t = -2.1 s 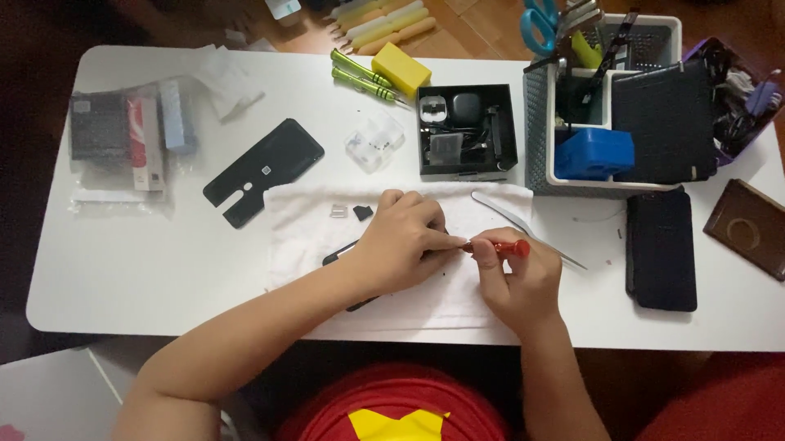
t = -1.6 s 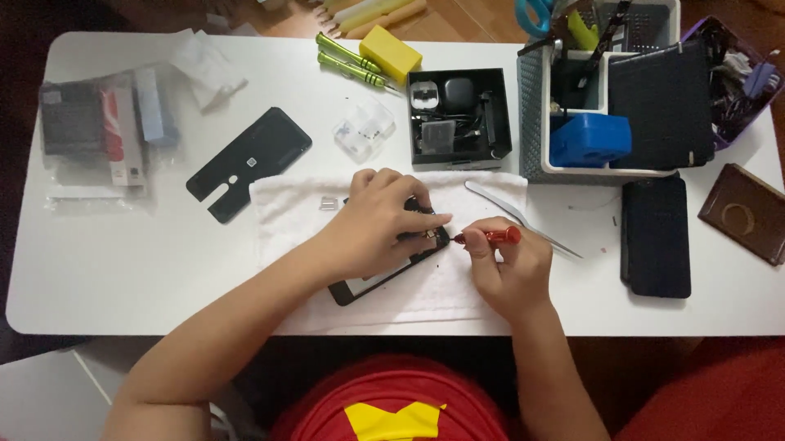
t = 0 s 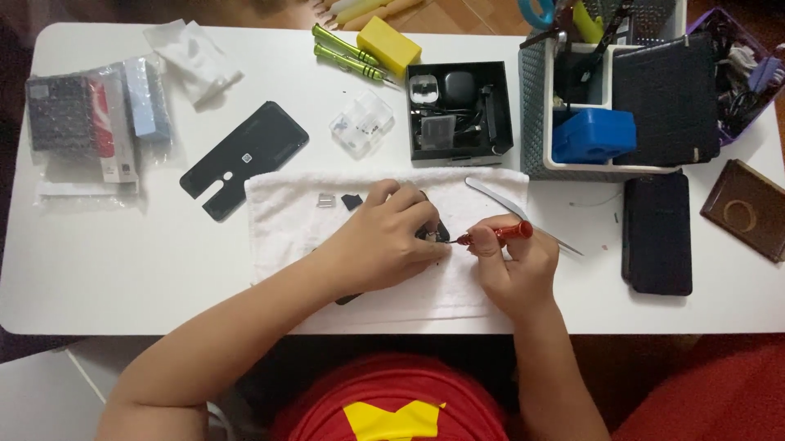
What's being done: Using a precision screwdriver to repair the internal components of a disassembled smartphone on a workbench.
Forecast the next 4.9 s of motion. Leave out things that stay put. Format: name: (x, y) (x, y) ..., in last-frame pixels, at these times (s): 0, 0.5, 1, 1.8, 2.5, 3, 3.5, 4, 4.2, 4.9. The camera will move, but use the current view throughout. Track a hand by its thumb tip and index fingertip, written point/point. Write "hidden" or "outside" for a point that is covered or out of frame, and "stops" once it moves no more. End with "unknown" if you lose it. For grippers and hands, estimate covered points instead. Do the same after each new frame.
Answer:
red precision screwdriver: (493, 234) (515, 231) (527, 232) (530, 246) (524, 247) (507, 242) (495, 237) stops
left hand: (433, 256)/(443, 250) (445, 242)/(443, 243) (451, 230)/(446, 236) (451, 219)/(449, 230) (457, 228)/(455, 231) (461, 228)/(448, 224) (447, 229)/(448, 225) (449, 226)/(444, 227) (449, 229)/(445, 230) (442, 231)/(454, 223)
right hand: (482, 224)/(474, 233) (506, 218)/(490, 229) (523, 216)/(503, 227) (537, 252)/(510, 235) (521, 243)/(502, 237) (486, 233)/(481, 233) (472, 227)/(473, 232) (476, 223)/(474, 230) (471, 220)/(471, 229) (476, 224)/(474, 229)

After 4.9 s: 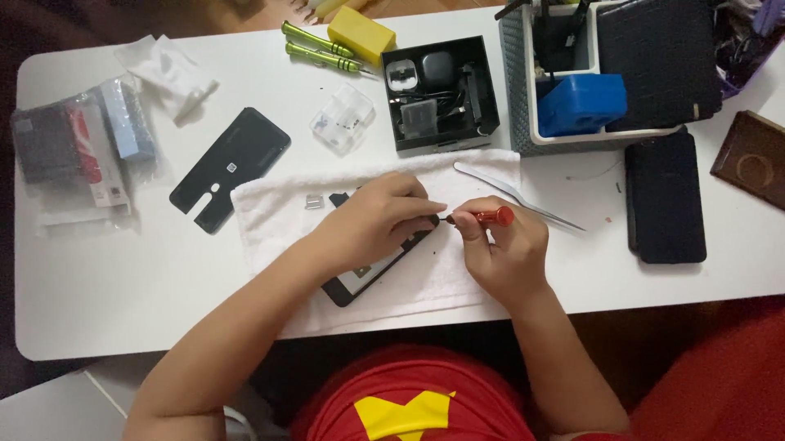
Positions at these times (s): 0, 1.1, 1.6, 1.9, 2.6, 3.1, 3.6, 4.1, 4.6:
red precision screwdriver: (478, 218) (487, 217) (520, 208) (508, 210) (498, 215) (496, 215) (498, 215) (487, 220) (483, 219)
left hand: (429, 221)/(440, 211) (431, 221)/(434, 215) (441, 212)/(427, 211) (439, 217)/(420, 209) (439, 211)/(434, 209) (439, 223)/(428, 221) (424, 214)/(429, 213) (424, 224)/(429, 221) (431, 239)/(441, 229)
right hand: (461, 210)/(460, 215) (470, 209)/(469, 214) (510, 199)/(497, 206) (497, 198)/(488, 208) (483, 203)/(480, 213) (479, 204)/(477, 214) (481, 204)/(476, 210) (467, 212)/(466, 214) (465, 212)/(464, 213)

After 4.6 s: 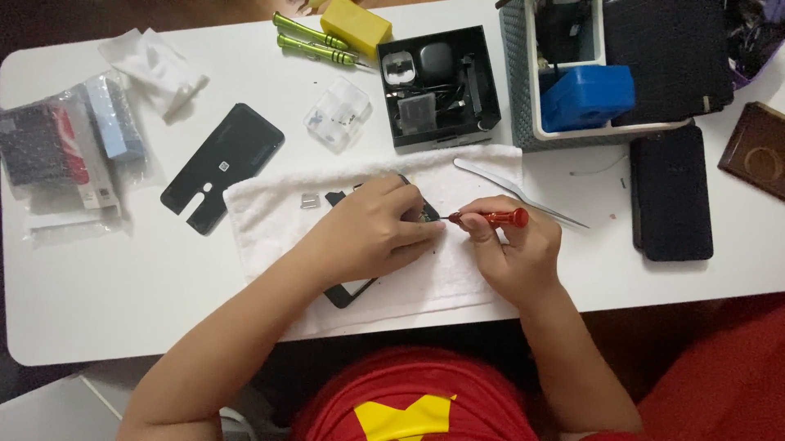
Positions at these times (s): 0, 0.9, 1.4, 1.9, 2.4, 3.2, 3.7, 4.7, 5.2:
red precision screwdriver: (486, 218) (484, 219) (484, 220) (484, 219) (482, 219) (453, 195) hidden hidden hidden
left hand: (432, 239)/(443, 229) (434, 238)/(434, 229) (434, 236)/(422, 230) (436, 235)/(423, 227) (436, 240)/(419, 231) (457, 250)/(448, 190) (444, 213)/(459, 217) (435, 215)/(446, 228) (432, 216)/(433, 231)
right hand: (467, 212)/(466, 212) (465, 211)/(464, 214) (468, 211)/(465, 213) (468, 210)/(466, 211) (465, 212)/(463, 213) (439, 186)/(464, 212) (479, 203)/(431, 192) (478, 212)/(456, 217) (467, 211)/(459, 219)

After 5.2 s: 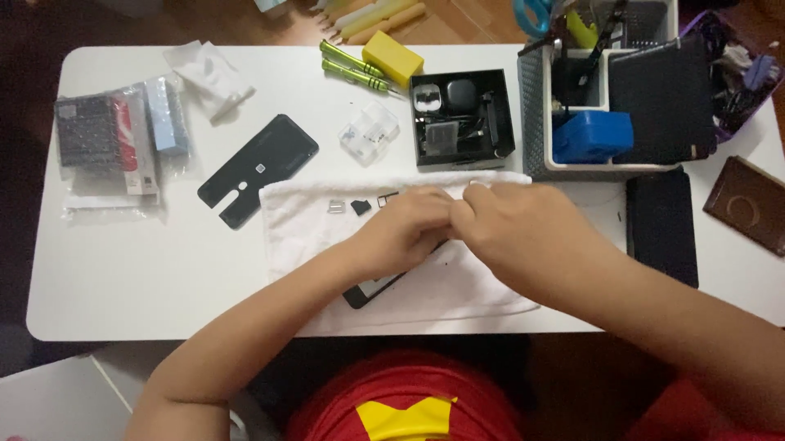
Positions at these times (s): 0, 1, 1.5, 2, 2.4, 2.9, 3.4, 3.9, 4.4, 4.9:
red precision screwdriver: hidden (480, 197) (478, 200) (479, 203) (481, 205) (483, 204) (483, 204) (486, 203) (492, 201) (494, 217)
small clear plastic screw box: (369, 132) (376, 125) (384, 122) (387, 126) (388, 126) (387, 125) (387, 119) (366, 129) stops
left hand: (457, 225)/(457, 239) (370, 147)/(381, 138) (372, 132)/(377, 136) (378, 136)/(382, 135) (379, 131)/(388, 130) (383, 133)/(382, 132) (382, 132)/(377, 134) (415, 184)/(407, 188) (435, 228)/(428, 231) (432, 234)/(432, 235)
right hand: (487, 224)/(479, 231) (460, 173)/(465, 198) (460, 177)/(462, 204) (460, 179)/(458, 204) (459, 181)/(459, 208) (463, 184)/(461, 206) (461, 188)/(459, 209) (467, 180)/(468, 209) (480, 172)/(475, 201) (487, 195)/(480, 225)

